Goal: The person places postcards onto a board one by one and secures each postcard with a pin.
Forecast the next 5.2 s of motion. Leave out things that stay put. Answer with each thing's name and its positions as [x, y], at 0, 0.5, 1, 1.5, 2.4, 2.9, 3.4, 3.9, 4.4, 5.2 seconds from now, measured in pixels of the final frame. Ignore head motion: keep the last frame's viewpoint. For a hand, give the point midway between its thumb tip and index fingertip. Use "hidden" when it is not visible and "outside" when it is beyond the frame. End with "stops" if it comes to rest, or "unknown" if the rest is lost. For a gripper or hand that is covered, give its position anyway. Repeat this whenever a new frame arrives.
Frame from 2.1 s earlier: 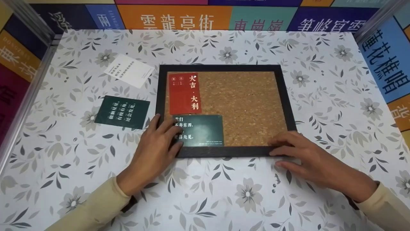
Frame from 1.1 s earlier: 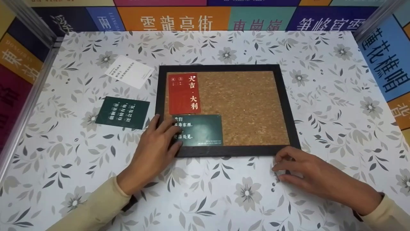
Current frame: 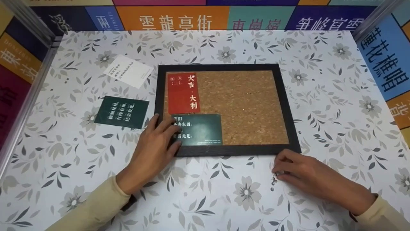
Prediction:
small metal thumbtack: [275, 178] [273, 178] [273, 175] [271, 164] [266, 155] [264, 151] [262, 147] [259, 145] [255, 143] [250, 137]
right hand: [279, 174] [277, 174] [278, 172] [276, 162] [271, 154] [270, 150] [268, 146] [264, 142] [259, 141] [254, 135]

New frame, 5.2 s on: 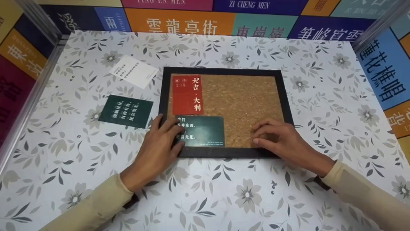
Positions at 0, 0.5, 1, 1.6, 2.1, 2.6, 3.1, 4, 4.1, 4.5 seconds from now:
small metal thumbtack: [252, 141] [251, 135] [249, 131] [246, 127] [243, 125] [238, 123] [231, 121] [226, 118] [226, 118] [223, 118]
right hand: [256, 139] [255, 133] [253, 129] [250, 125] [247, 123] [241, 122] [236, 119] [231, 115] stops

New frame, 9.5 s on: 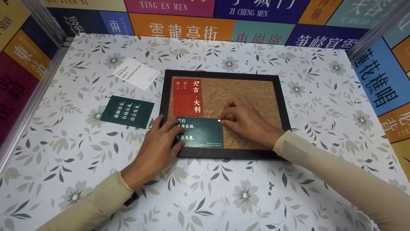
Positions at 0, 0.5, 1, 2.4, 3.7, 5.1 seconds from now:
left hand: [188, 134] [184, 132] [174, 125] [142, 111] [129, 110] [127, 108]

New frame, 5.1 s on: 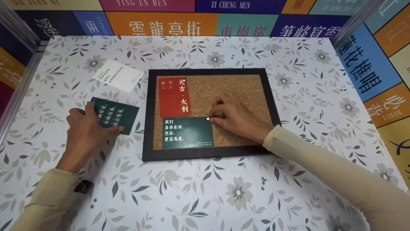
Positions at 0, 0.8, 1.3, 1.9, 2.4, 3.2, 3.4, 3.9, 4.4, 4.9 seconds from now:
dark green postcard with three lines of white text: [113, 116] [113, 114] [110, 112] [117, 109] [114, 109] [108, 104] [109, 103] [113, 96] [123, 92] [136, 91]
left hand: [111, 113] [112, 113] [110, 111] [104, 105] [98, 104] [92, 98] [93, 96] [98, 90] [109, 87] [124, 84]

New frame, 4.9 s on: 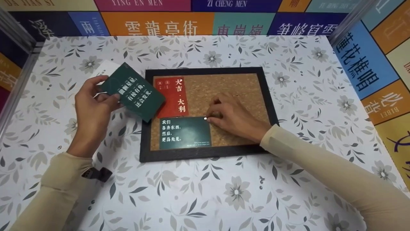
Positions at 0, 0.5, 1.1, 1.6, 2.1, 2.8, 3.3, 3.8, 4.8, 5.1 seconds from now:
dark green postcard with three lines of white text: [133, 92] [145, 90] [158, 91] [174, 93] [182, 90] [183, 85] [186, 85] [195, 86] [209, 91] [210, 91]
left hand: [120, 84] [132, 82] [146, 81] [162, 81] [170, 80] [172, 74] [175, 73] [185, 73] [201, 75] [203, 75]

